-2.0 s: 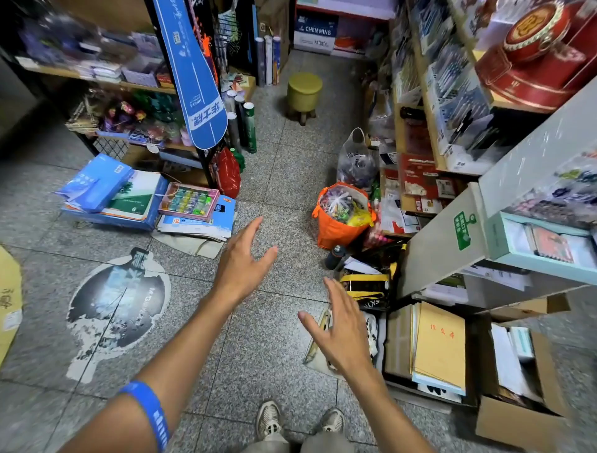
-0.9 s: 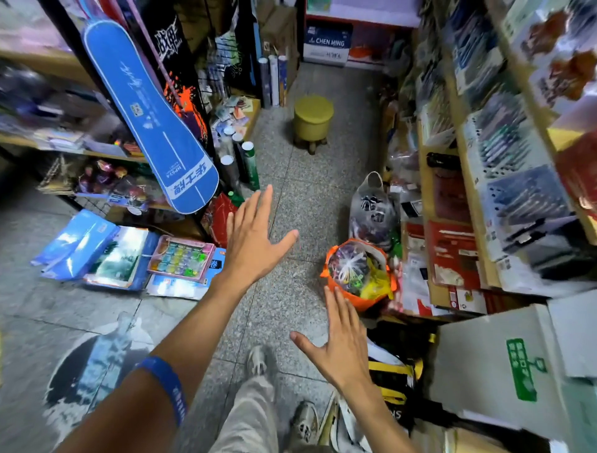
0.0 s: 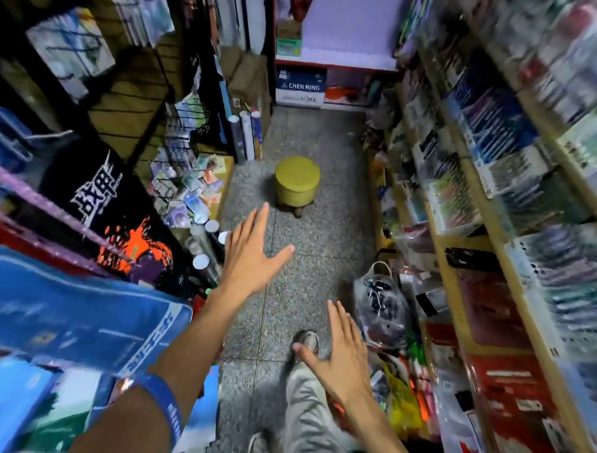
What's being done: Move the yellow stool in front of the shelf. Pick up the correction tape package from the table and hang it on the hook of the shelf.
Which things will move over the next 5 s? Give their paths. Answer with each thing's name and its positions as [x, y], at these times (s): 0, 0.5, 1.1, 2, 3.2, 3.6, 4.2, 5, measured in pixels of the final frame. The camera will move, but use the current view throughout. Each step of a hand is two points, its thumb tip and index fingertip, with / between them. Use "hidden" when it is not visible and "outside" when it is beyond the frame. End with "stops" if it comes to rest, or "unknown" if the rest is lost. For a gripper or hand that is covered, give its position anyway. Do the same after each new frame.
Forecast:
left hand: [293, 244]/[264, 200] [305, 141]/[282, 112] [298, 88]/[279, 74] [275, 44]/[253, 46] [199, 87]/[182, 98] [213, 127]/[201, 138] [212, 164]/[197, 171] [229, 149]/[214, 151]
right hand: [298, 344]/[333, 297] [325, 196]/[345, 179] [316, 114]/[333, 108] [300, 51]/[297, 56] [233, 77]/[223, 81] [236, 119]/[225, 119] [237, 164]/[227, 164] [245, 154]/[236, 147]

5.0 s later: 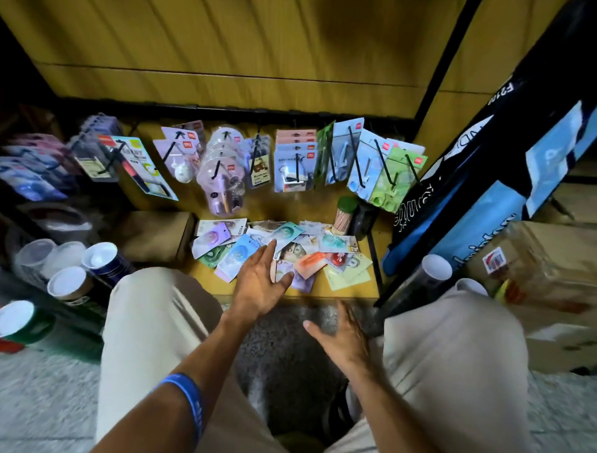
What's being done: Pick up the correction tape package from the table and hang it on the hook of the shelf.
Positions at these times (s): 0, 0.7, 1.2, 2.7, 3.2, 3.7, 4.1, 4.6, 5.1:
teal-card correction tape package: [283, 234] [283, 234] [283, 234] [285, 247] [288, 247] [291, 228] [281, 234] [294, 219] [296, 213]
white and tan package with green correction tape: [337, 243] [337, 243] [337, 243] [325, 259] [322, 255] [312, 250] [310, 264] [344, 244] [372, 225]
red correction tape package: [337, 259] [337, 259] [337, 259] hidden hidden [303, 223] [295, 231] [323, 210] [339, 229]
left hand: [292, 270]/[271, 237] [290, 256]/[276, 237] [295, 247]/[285, 230] [288, 255]/[273, 243] [293, 254]/[289, 249] [301, 235]/[306, 238] [300, 244]/[310, 244] [324, 236]/[323, 231] [334, 250]/[320, 228]
right hand: [305, 319]/[338, 292] [321, 275]/[344, 266] [326, 270]/[338, 243] [331, 278]/[334, 255] [334, 273]/[329, 249] [320, 273]/[322, 242] [343, 282]/[319, 254] [338, 255]/[365, 231] [370, 227]/[373, 221]

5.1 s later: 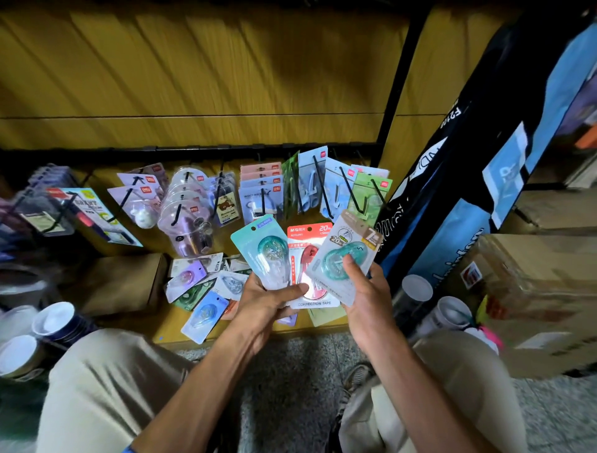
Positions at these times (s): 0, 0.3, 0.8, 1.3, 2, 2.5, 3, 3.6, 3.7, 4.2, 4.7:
teal-card correction tape package: [265, 252] [255, 214] [271, 121] [294, 120] [277, 98] [265, 103] [296, 108] [325, 120] [326, 120] [327, 118] [313, 94]
white and tan package with green correction tape: [343, 258] [356, 227] [405, 111] [490, 56] [411, 31] [396, 21] stops
red correction tape package: [311, 264] [306, 231] [329, 136] [352, 137] [331, 114] [319, 118] [349, 139] [493, 55] [491, 57] [474, 62] [406, 34]
left hand: [307, 289]/[290, 266] [302, 253]/[289, 234] [324, 157]/[314, 144] [347, 157]/[333, 145] [325, 131]/[314, 119] [309, 135]/[300, 123] [332, 132]/[339, 126] [346, 141]/[345, 132] [345, 139]/[344, 132] [345, 133]/[343, 125] [326, 114]/[321, 103]
right hand: [342, 260]/[345, 252] [355, 231]/[357, 230] [409, 148]/[424, 126] [494, 94]/[520, 65] [411, 50]/[434, 33] [377, 84]/[390, 90] [340, 147]/[364, 123] [469, 73]/[529, 22] [473, 67]/[527, 22] [468, 58]/[505, 28] [397, 35]/[420, 16]

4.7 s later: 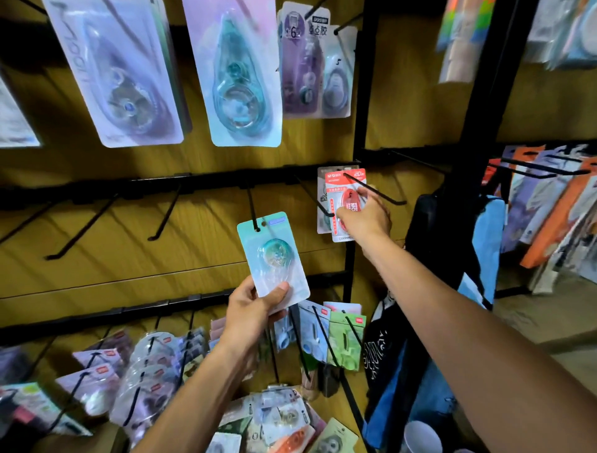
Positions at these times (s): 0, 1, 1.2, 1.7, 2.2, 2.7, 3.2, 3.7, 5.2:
teal-card correction tape package: [273, 261] [324, 280] [340, 273] [329, 250] [298, 206] [294, 200] stops
red correction tape package: [347, 204] [339, 192] stops
pale yellow correction tape package: [332, 441] [332, 441] [332, 441] [332, 441] [332, 441] [332, 441] [332, 441] [332, 441] outside
orange correction tape package: [292, 441] [292, 441] [292, 441] [292, 441] [292, 441] [292, 441] [292, 441] [292, 441] outside
left hand: [286, 284]/[281, 272] [292, 326]/[287, 304] [269, 352]/[258, 314] [274, 351]/[265, 313] [241, 335]/[235, 299] [226, 354]/[220, 322] outside/[235, 442] outside/[248, 429] outside
right hand: [339, 207]/[355, 190] [322, 288]/[329, 269] [342, 279]/[346, 259] [333, 239]/[335, 250] [292, 197]/[315, 214] [314, 241]/[330, 243] [322, 410]/[337, 396] outside outside

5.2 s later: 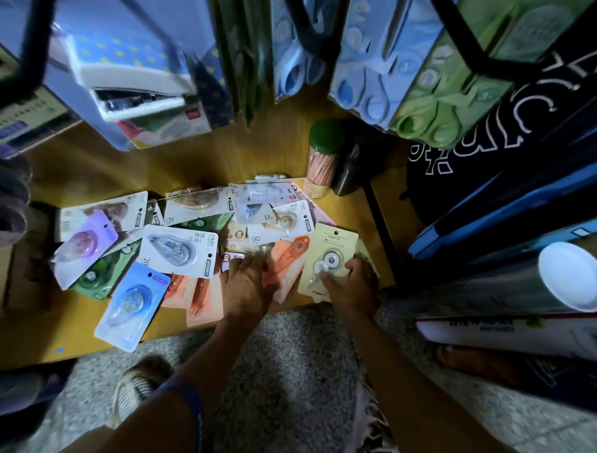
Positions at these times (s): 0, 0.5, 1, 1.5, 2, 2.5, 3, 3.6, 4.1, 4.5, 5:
pale yellow correction tape package: [328, 262] [334, 274] [340, 285] [342, 272] [334, 278] [349, 298] [357, 335] hidden hidden hidden hidden
pale yellow correction tape package: [365, 257] [365, 257] [365, 257] [365, 257] [365, 257] [321, 307] outside hidden hidden hidden hidden
orange correction tape package: [285, 265] [283, 286] [269, 292] [254, 317] [259, 320] [263, 323] [198, 324] hidden hidden hidden hidden
left hand: [279, 282]/[267, 267] [284, 302]/[276, 294] [265, 303]/[265, 299] [246, 327]/[242, 333] [250, 335]/[248, 335] [258, 344]/[251, 331] [213, 346]/[197, 328] outside unknown
right hand: [319, 275]/[344, 265] [322, 285]/[340, 291] [329, 295]/[333, 292] [331, 275]/[349, 279] [327, 286]/[355, 276] [343, 315]/[354, 300] [353, 364]/[353, 319] unknown

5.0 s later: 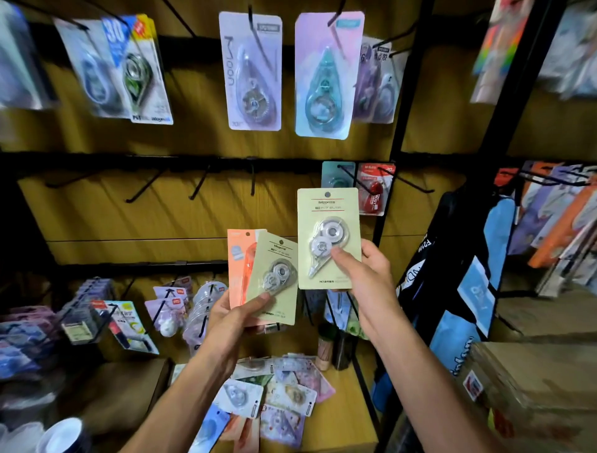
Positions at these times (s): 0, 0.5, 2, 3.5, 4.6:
pale yellow correction tape package: [329, 238] [326, 240] [300, 184] hidden hidden
pale yellow correction tape package: [273, 278] [272, 276] [304, 251] [302, 192] [291, 188]
orange correction tape package: [243, 270] [241, 268] [250, 257] [235, 248] [271, 250]
left hand: [270, 299]/[263, 286] [269, 294]/[259, 280] [263, 271]/[260, 263] [243, 263]/[241, 254] [254, 334]/[245, 292]
right hand: [332, 250]/[335, 238] [330, 247]/[334, 238] [315, 263]/[312, 254] [307, 199]/[312, 208] [267, 244]/[269, 231]

